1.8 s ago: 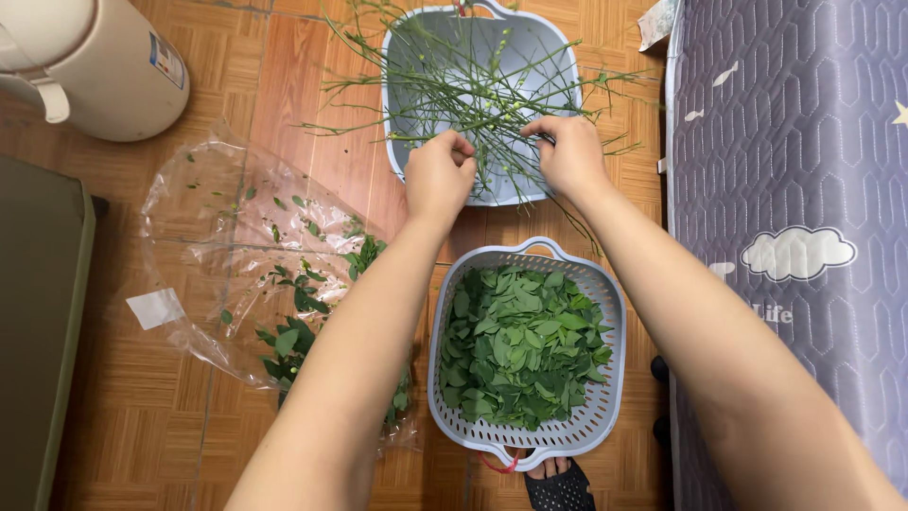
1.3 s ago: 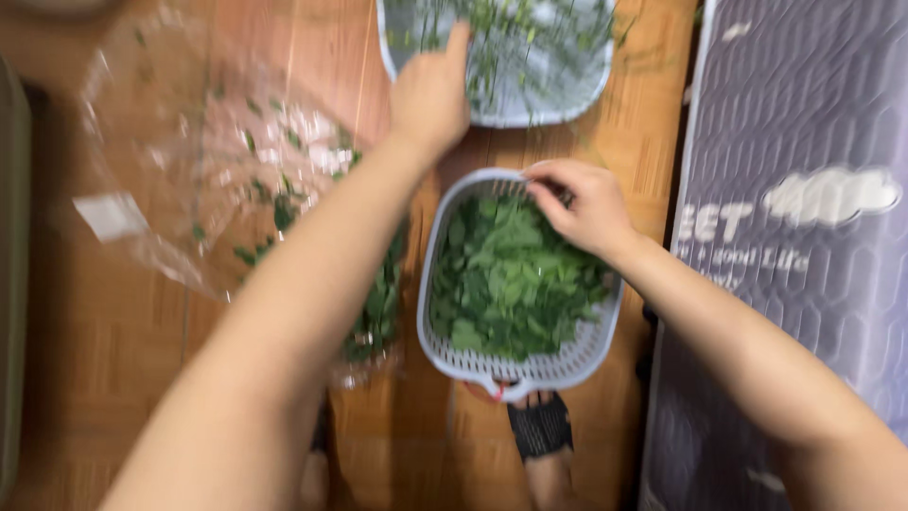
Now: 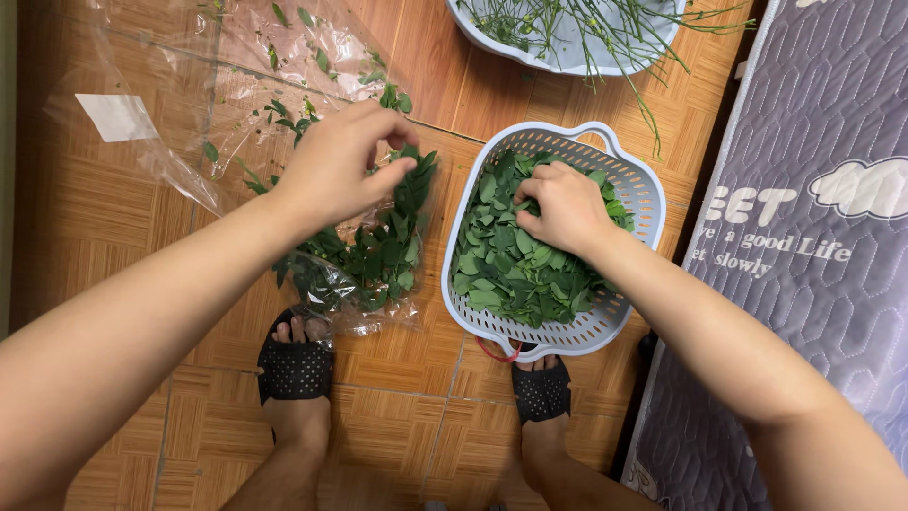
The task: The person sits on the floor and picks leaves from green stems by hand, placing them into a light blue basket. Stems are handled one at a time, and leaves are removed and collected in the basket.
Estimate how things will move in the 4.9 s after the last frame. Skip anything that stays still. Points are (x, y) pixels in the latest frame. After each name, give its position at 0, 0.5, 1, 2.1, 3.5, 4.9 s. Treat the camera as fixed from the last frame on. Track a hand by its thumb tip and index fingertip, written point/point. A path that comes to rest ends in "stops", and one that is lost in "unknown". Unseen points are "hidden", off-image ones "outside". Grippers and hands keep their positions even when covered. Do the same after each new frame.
leafy branch with green berries: (301, 206) (301, 206) (301, 206) (301, 206) (301, 206) (326, 157)
small leaf with stalk: (525, 207) (525, 208) (533, 211) (554, 217) hidden hidden
left hand: (414, 164)/(409, 141) (512, 209)/(500, 198) (530, 202)/(522, 203) (547, 223)/(544, 213) (286, 258)/(269, 241) (341, 214)/(349, 220)
right hand: (523, 213)/(525, 205) (539, 211)/(537, 200) (544, 218)/(539, 203) (603, 187)/(596, 186) (391, 250)/(381, 229) (368, 161)/(363, 161)

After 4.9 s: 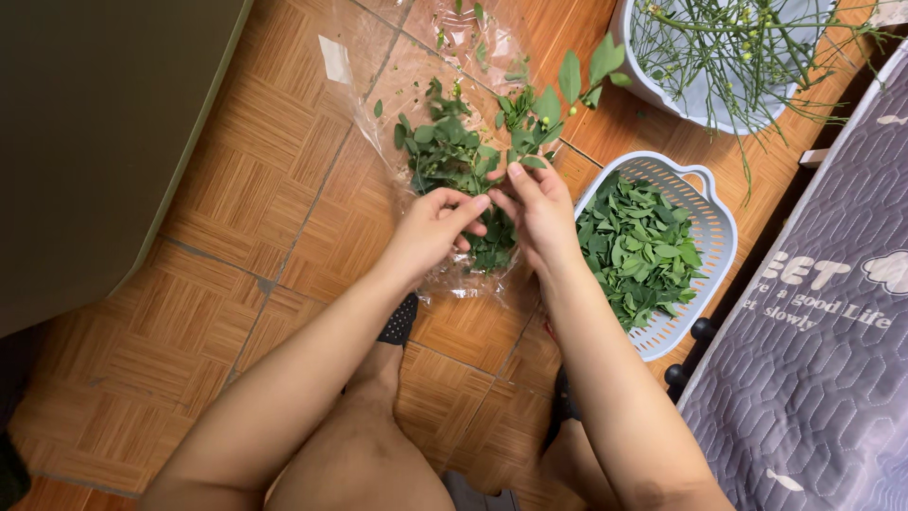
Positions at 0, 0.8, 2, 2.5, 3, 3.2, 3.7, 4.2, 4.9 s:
leafy branch with green berries: (490, 153) (471, 155) (439, 105) stops
leafy green sprig: hidden hidden (495, 204) (524, 191) (564, 234) (541, 254) (556, 217) (686, 85) hidden
left hand: (484, 204)/(480, 210) (468, 206)/(462, 188) (473, 246)/(459, 214) (480, 223)/(480, 209) (517, 245)/(514, 239) (529, 253)/(526, 247) (550, 216)/(546, 209) (669, 85)/(666, 76) (634, 66)/(629, 61)
right hand: (516, 166)/(509, 164) (509, 203)/(504, 187) (505, 202)/(512, 177) (522, 223)/(538, 192) (525, 249)/(531, 237) (563, 257)/(568, 248) (707, 260)/(711, 254) (705, 266)/(715, 251) (695, 242)/(704, 225)

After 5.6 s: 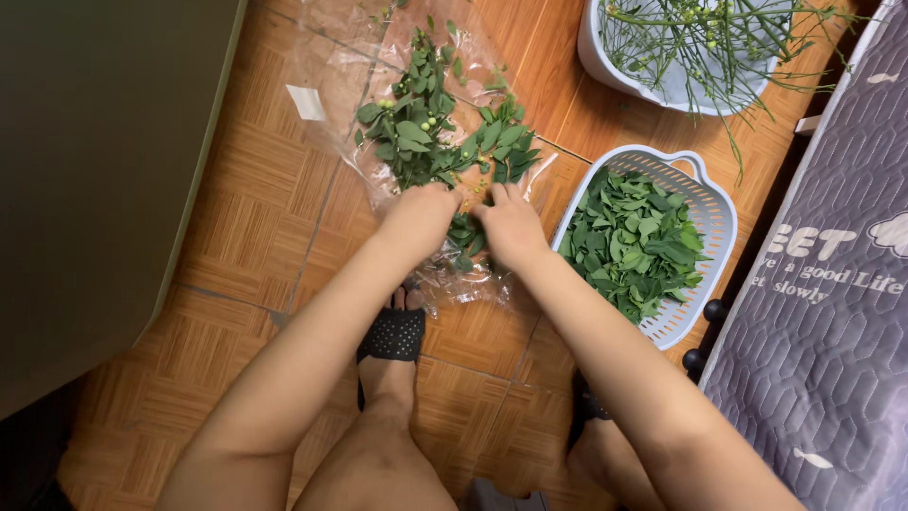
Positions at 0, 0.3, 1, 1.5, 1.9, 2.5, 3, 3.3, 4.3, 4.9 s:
short sprig with dark leaves: hidden hidden (471, 226) (469, 212) (461, 185) (470, 189) (477, 183) (484, 183) (422, 106) (617, 72)
left hand: (438, 212)/(449, 206) (431, 223)/(441, 213) (434, 240)/(445, 220) (459, 235)/(455, 208) (442, 174)/(443, 168) (454, 161)/(462, 167) (464, 158)/(461, 157) (471, 160)/(471, 158) (408, 104)/(417, 102) (611, 61)/(616, 62)
right hand: (492, 226)/(477, 214) (490, 218)/(490, 212) (498, 217)/(482, 199) (499, 212)/(496, 197) (485, 220)/(482, 212) (473, 167)/(467, 155) (476, 170)/(477, 168) (480, 170)/(485, 170) (652, 229)/(649, 221) (666, 242)/(668, 229)

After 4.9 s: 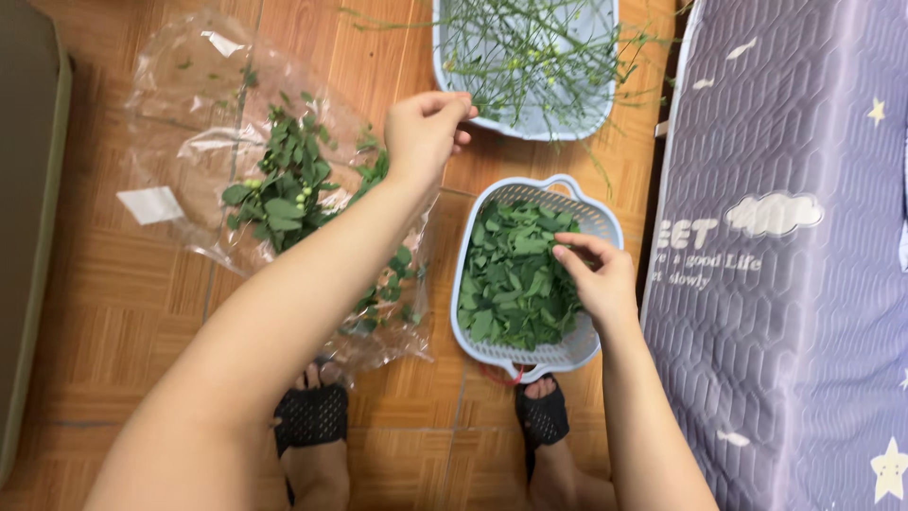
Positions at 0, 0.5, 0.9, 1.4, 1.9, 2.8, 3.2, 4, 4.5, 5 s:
leafy branch with green berries: (279, 196) (279, 196) (279, 196) (279, 196) (272, 202) (262, 209) (261, 204) (272, 208) (287, 207) (294, 203)
left hand: (464, 102)/(470, 101) (448, 97)/(462, 82) (388, 156)/(408, 132) (282, 253)/(287, 244) (301, 249)/(272, 231) (302, 252)/(289, 226) (286, 243)/(267, 213) (286, 241)/(270, 210) stops
right hand: (558, 251)/(559, 239) (559, 247)/(558, 235) (497, 230)/(498, 215) (365, 234)/(349, 214) (358, 238)/(359, 224) (349, 249)/(343, 241) (377, 249)/(371, 240) (424, 235)/(389, 245) (427, 241)/(412, 232) (436, 257)/(437, 248)

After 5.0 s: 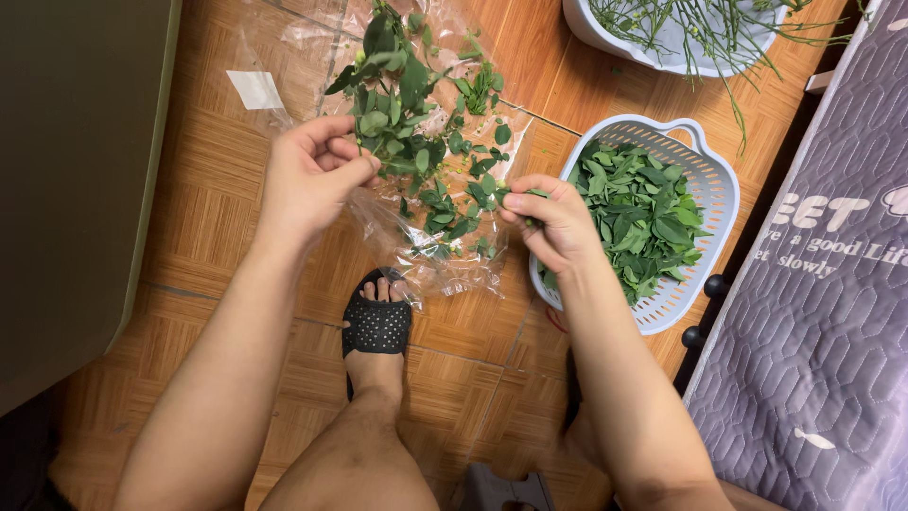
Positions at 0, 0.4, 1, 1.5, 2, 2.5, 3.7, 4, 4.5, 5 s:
leafy branch with green berries: (393, 102) (401, 104) (390, 108) (398, 113) (395, 114) (400, 118) (455, 133) (452, 132) (409, 131) (480, 138)
left hand: (370, 159)/(359, 123) (372, 163)/(359, 125) (359, 162)/(352, 125) (367, 168)/(358, 132) (371, 172)/(361, 136) (374, 174)/(365, 139) (415, 193)/(415, 153) (413, 192)/(414, 154) (377, 190)/(377, 153) (453, 204)/(455, 162)
right hand: (516, 198)/(518, 189) (544, 201)/(547, 192) (688, 214)/(670, 200) (660, 228)/(665, 215) (614, 247)/(637, 238) (628, 250)/(640, 210) (449, 190)/(452, 179) (474, 182)/(477, 173) (603, 171)/(606, 157) (572, 201)/(568, 189)

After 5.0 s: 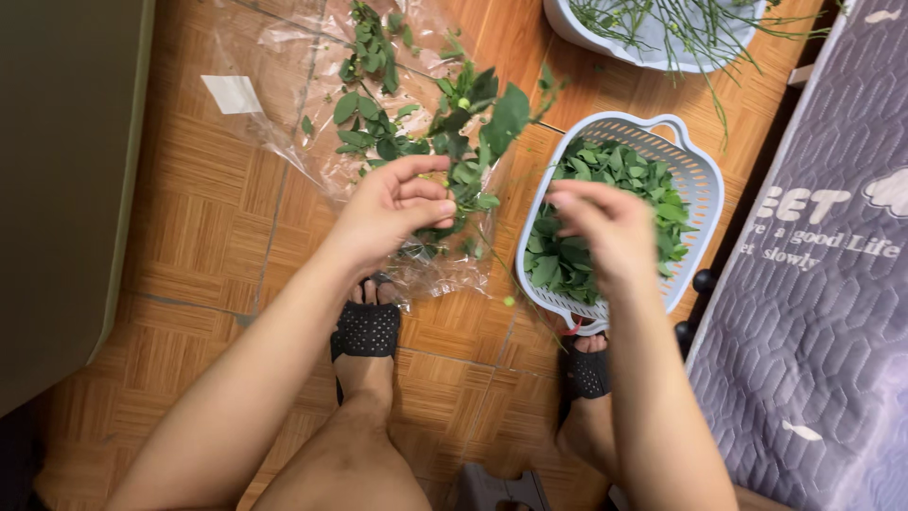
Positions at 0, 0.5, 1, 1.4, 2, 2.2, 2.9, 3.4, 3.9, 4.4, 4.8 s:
leafy branch with green berries: (471, 139) (508, 168) (520, 146) (504, 151) (513, 166) (509, 165) (514, 153) (504, 151) (490, 144) (516, 153) (565, 160)
left hand: (446, 207)/(447, 164) (475, 232)/(480, 186) (477, 222)/(473, 189) (486, 233)/(484, 192) (483, 241)/(481, 198) (482, 240)/(479, 198) (481, 219)/(477, 183) (480, 217)/(474, 175) (478, 212)/(470, 168) (505, 224)/(505, 181) (532, 222)/(538, 184)
right hand: (565, 201)/(561, 189) (589, 230)/(593, 212) (605, 240)/(609, 216) (573, 239)/(563, 192) (527, 233)/(531, 185) (530, 238)/(532, 178) (532, 201)/(544, 163) (547, 218)/(543, 168) (554, 208)/(552, 175) (578, 223)/(574, 201) (620, 231)/(618, 212)

